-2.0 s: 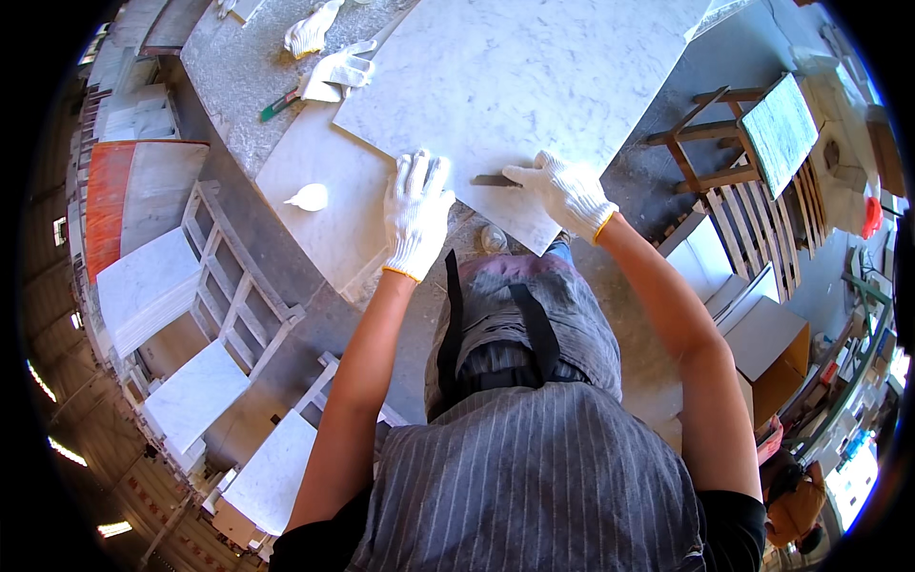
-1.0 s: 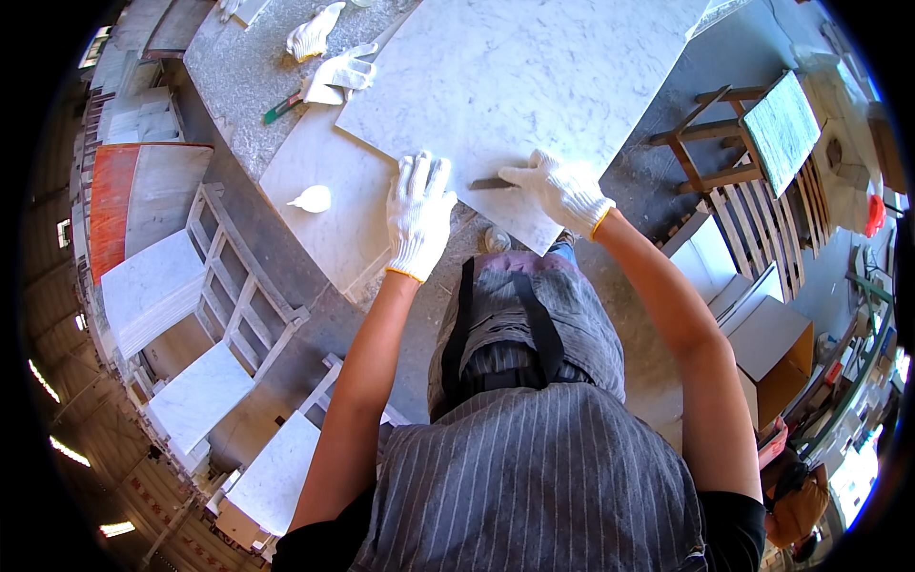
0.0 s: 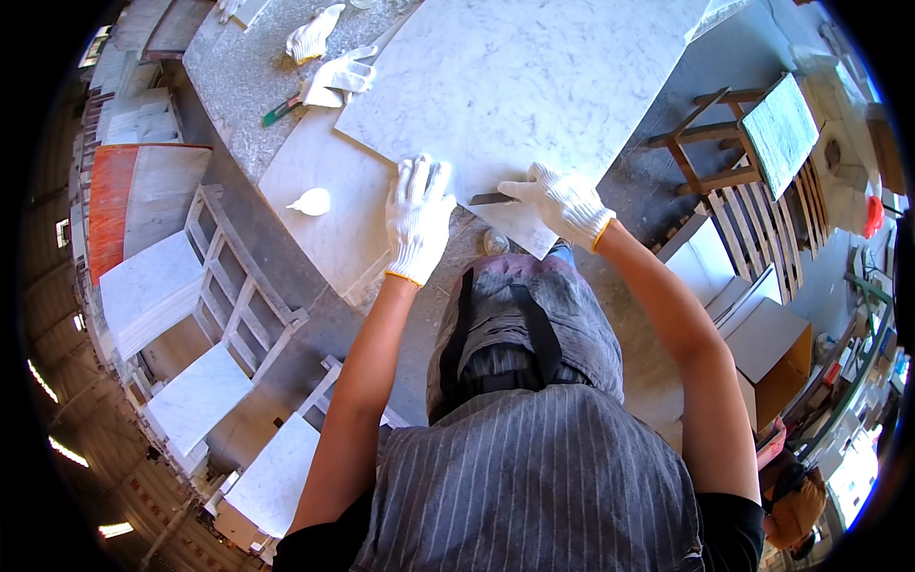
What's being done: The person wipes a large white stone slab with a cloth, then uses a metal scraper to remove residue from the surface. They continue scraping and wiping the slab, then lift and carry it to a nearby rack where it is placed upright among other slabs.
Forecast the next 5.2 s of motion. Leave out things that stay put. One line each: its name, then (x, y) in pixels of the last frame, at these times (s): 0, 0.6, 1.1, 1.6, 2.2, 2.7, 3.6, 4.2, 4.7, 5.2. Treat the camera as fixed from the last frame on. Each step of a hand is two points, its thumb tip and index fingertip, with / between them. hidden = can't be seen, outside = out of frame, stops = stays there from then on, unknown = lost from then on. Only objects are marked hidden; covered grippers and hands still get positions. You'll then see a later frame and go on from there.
flat metal scraper blade: (493, 199) (510, 189) (521, 170) (498, 179) (515, 167) (524, 210) (603, 231) (627, 234) (501, 262) (470, 287)
left hand: (448, 198)/(443, 165) (448, 199)/(444, 166) (450, 197)/(445, 167) (448, 198)/(443, 164) (447, 198)/(444, 165) (454, 211)/(450, 200) (488, 170)/(488, 140) (544, 225)/(547, 186) (499, 312)/(502, 284) (478, 319)/(487, 308)
right hand: (533, 198)/(505, 185) (548, 208)/(529, 186) (557, 193)/(535, 167) (540, 182)/(510, 169) (553, 179)/(529, 163) (550, 235)/(538, 214) (602, 261)/(590, 260) (619, 266)/(604, 264) (508, 292)/(504, 280) (483, 311)/(482, 292)

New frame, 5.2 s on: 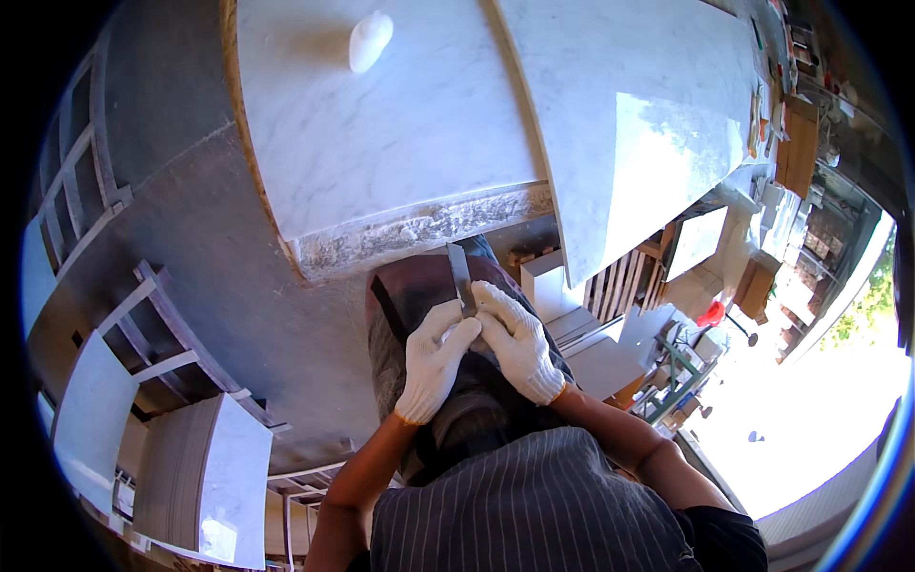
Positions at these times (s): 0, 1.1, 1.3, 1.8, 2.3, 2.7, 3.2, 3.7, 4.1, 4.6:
flat metal scraper blade: (462, 279) (469, 293) (459, 295) (492, 302) (523, 253) (571, 259) (567, 293) (571, 180) (553, 169) (549, 169)
left hand: (471, 326)/(473, 311) (462, 328)/(465, 316) (453, 332)/(454, 318) (475, 339)/(476, 329) (516, 302)/(515, 289) (556, 311)/(548, 298) (564, 312)/(554, 306) (513, 331)/(519, 322) (496, 332)/(482, 325) (490, 336)/(479, 329)
right hand: (482, 318)/(473, 289) (590, 258)/(600, 228) (589, 251)/(597, 224) (583, 227)/(592, 189) (555, 293)/(541, 277) (567, 293)/(552, 283) (580, 319)/(576, 303) (598, 203)/(585, 184) (588, 195)/(572, 176) (582, 189)/(567, 172)

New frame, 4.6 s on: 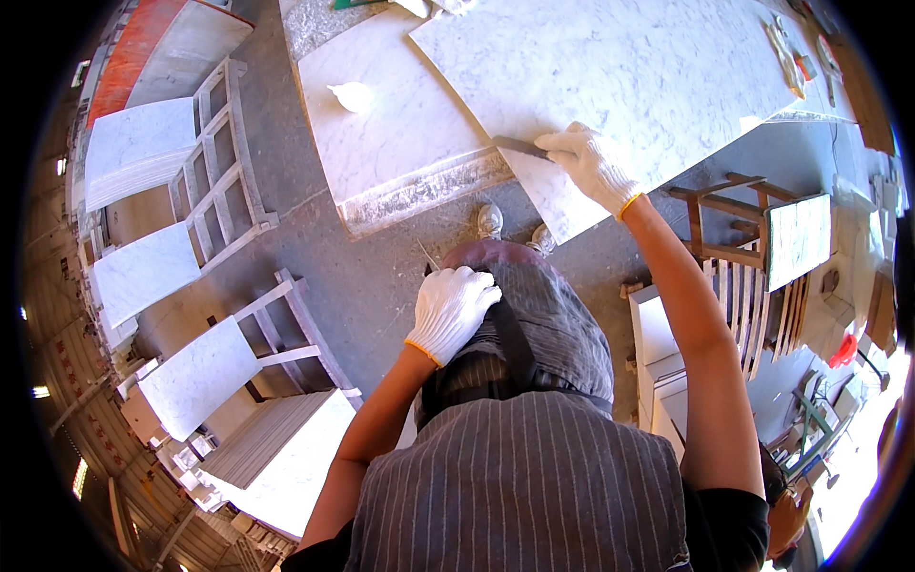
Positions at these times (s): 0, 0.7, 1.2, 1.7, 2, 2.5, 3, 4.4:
flat metal scraper blade: (520, 146) (527, 138) (522, 161) (523, 166) (525, 194) (562, 153) (541, 186) (559, 222)
left hand: (491, 295)/(486, 292) (489, 297)/(485, 293) (491, 296)/(488, 292) (490, 295)/(490, 290) (495, 288)/(494, 281) (494, 286)/(489, 285) (496, 293)/(494, 290) (372, 291)/(353, 291)
right hand: (556, 155)/(544, 146) (565, 150)/(552, 141) (557, 163)/(545, 157) (563, 168)/(550, 158) (556, 197)/(544, 187) (594, 177)/(582, 163) (583, 191)/(568, 177) (535, 253)/(544, 246)

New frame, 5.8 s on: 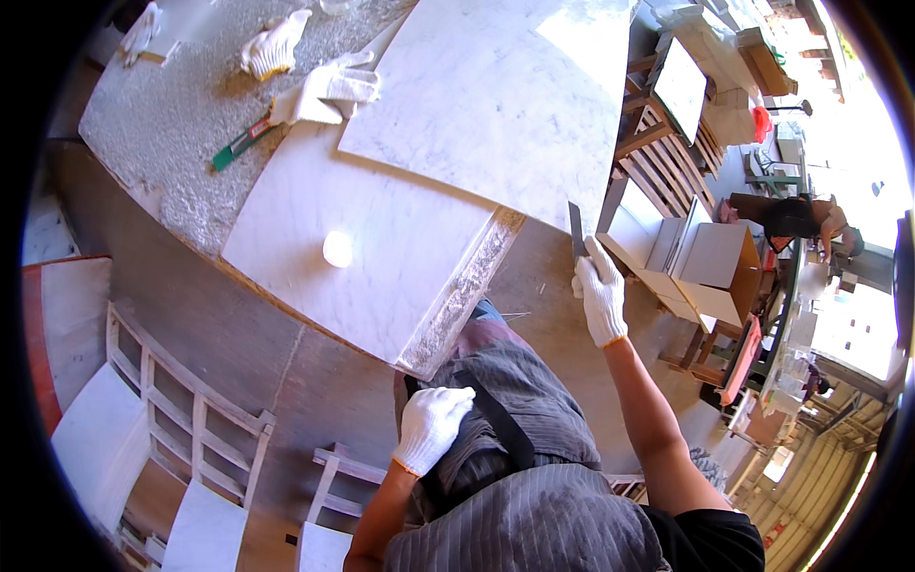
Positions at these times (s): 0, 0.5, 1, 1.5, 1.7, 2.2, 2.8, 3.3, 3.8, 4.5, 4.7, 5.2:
flat metal scraper blade: (576, 230) (598, 247) (634, 219) (627, 180) (616, 162) (659, 126) (712, 119) (695, 94) (673, 56) (636, 73) (629, 77) (618, 101)
small folded grey wiping pad: hidden outside outside outside outside outside outside outside (628, 21) (505, 212) (602, 169) (565, 199)
left hand: (470, 402)/(468, 397) (526, 325)/(535, 309) (577, 274)/(577, 260) (590, 158)/(576, 158) (576, 128)/(575, 121) (609, 138)/(590, 156) (672, 92)/(660, 90) outside (624, 34)/(621, 23) (522, 210)/(508, 204) (592, 189)/(586, 177) (562, 217)/(557, 206)
right hand: (582, 261)/(585, 238) (600, 272)/(592, 270) (634, 241)/(628, 238) (629, 203)/(622, 198) (622, 183)/(616, 182) (666, 143)/(662, 142) (705, 124)/(701, 126) (697, 100)/(693, 104) (681, 70)/(678, 74) (651, 83)/(647, 88) (646, 86)/(641, 92) (637, 108)/(631, 113)

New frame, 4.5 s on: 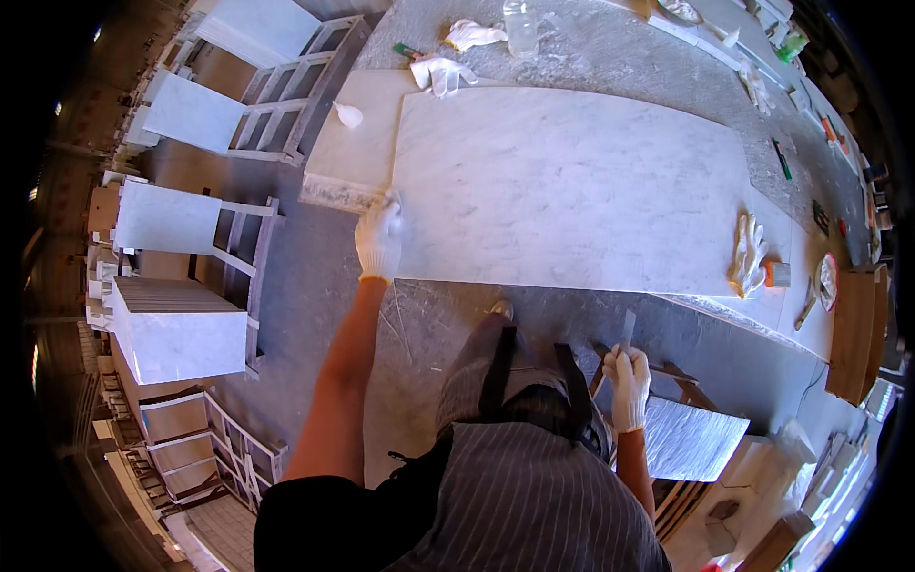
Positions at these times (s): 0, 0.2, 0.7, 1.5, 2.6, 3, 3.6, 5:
flat metal scraper blade: (628, 330) (606, 312) (566, 304) (568, 323) (565, 332) (563, 325) (568, 322) (575, 331)
small folded grey wiping pad: (390, 197) (461, 281) (417, 246) (415, 180) (396, 215) (406, 237) (401, 198) (413, 179)
left hand: (407, 223)/(410, 212) (448, 287)/(457, 278) (411, 258)/(418, 251) (417, 202)/(421, 203) (393, 242)/(400, 235) (411, 263)/(416, 253) (403, 226)/(409, 217) (416, 201)/(421, 197)
right hand: (626, 353)/(619, 352) (605, 335)/(598, 335) (567, 327)/(561, 326) (566, 347)/(560, 347) (564, 357)/(559, 355) (562, 348)/(556, 347) (567, 345)/(561, 343) (570, 352)/(565, 350)

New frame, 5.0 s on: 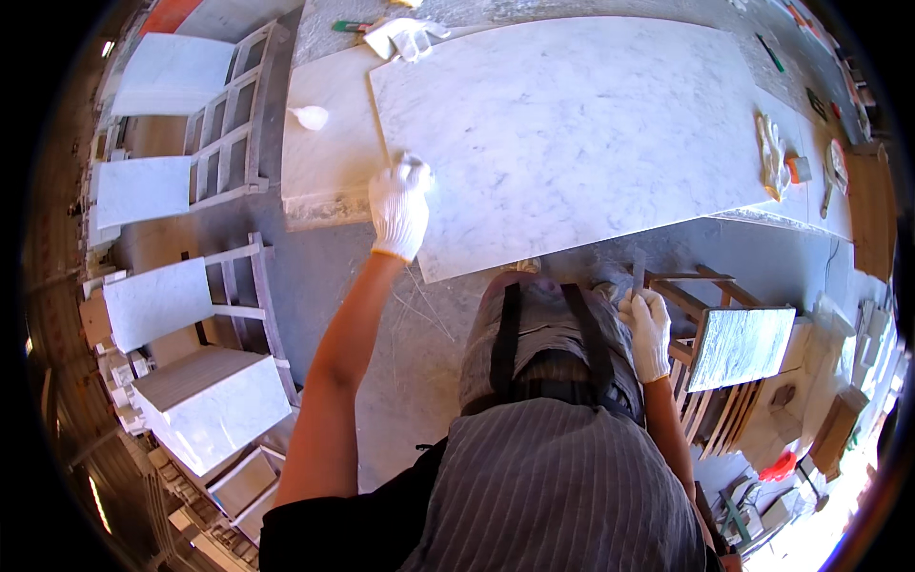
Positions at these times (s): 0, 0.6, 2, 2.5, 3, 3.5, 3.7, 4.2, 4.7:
flat metal scraper blade: (638, 273) (634, 274) (850, 206) (836, 191) hidden hidden hidden hidden hidden
large white marble slab: (572, 136) (572, 136) (572, 136) (572, 136) (572, 136) (572, 136) (567, 128) (568, 127) (544, 121)
small folded grey wiping pad: (410, 163) (482, 235) (777, 155) (785, 107) (785, 107) (785, 107) (785, 107) (785, 107) hidden
loose white work glove with yellow cuff: (772, 156) (772, 156) (772, 156) (770, 156) (789, 207) (796, 197) (796, 197) (796, 197) hidden
left hand: (425, 186)/(429, 181) (485, 246)/(484, 251) (776, 163)/(781, 152) (771, 167)/(772, 148) (771, 201)/(770, 194) (691, 194)/(688, 181) (669, 207)/(665, 188) (428, 225)/(404, 222) (422, 222)/(425, 232)
right hand: (640, 297)/(632, 296) (633, 298)/(627, 297) (851, 226)/(850, 220) (844, 200)/(842, 199) (829, 178)/(833, 166) (777, 149)/(775, 137) (739, 154)/(738, 132) (708, 158)/(707, 135) (669, 96)/(677, 75)

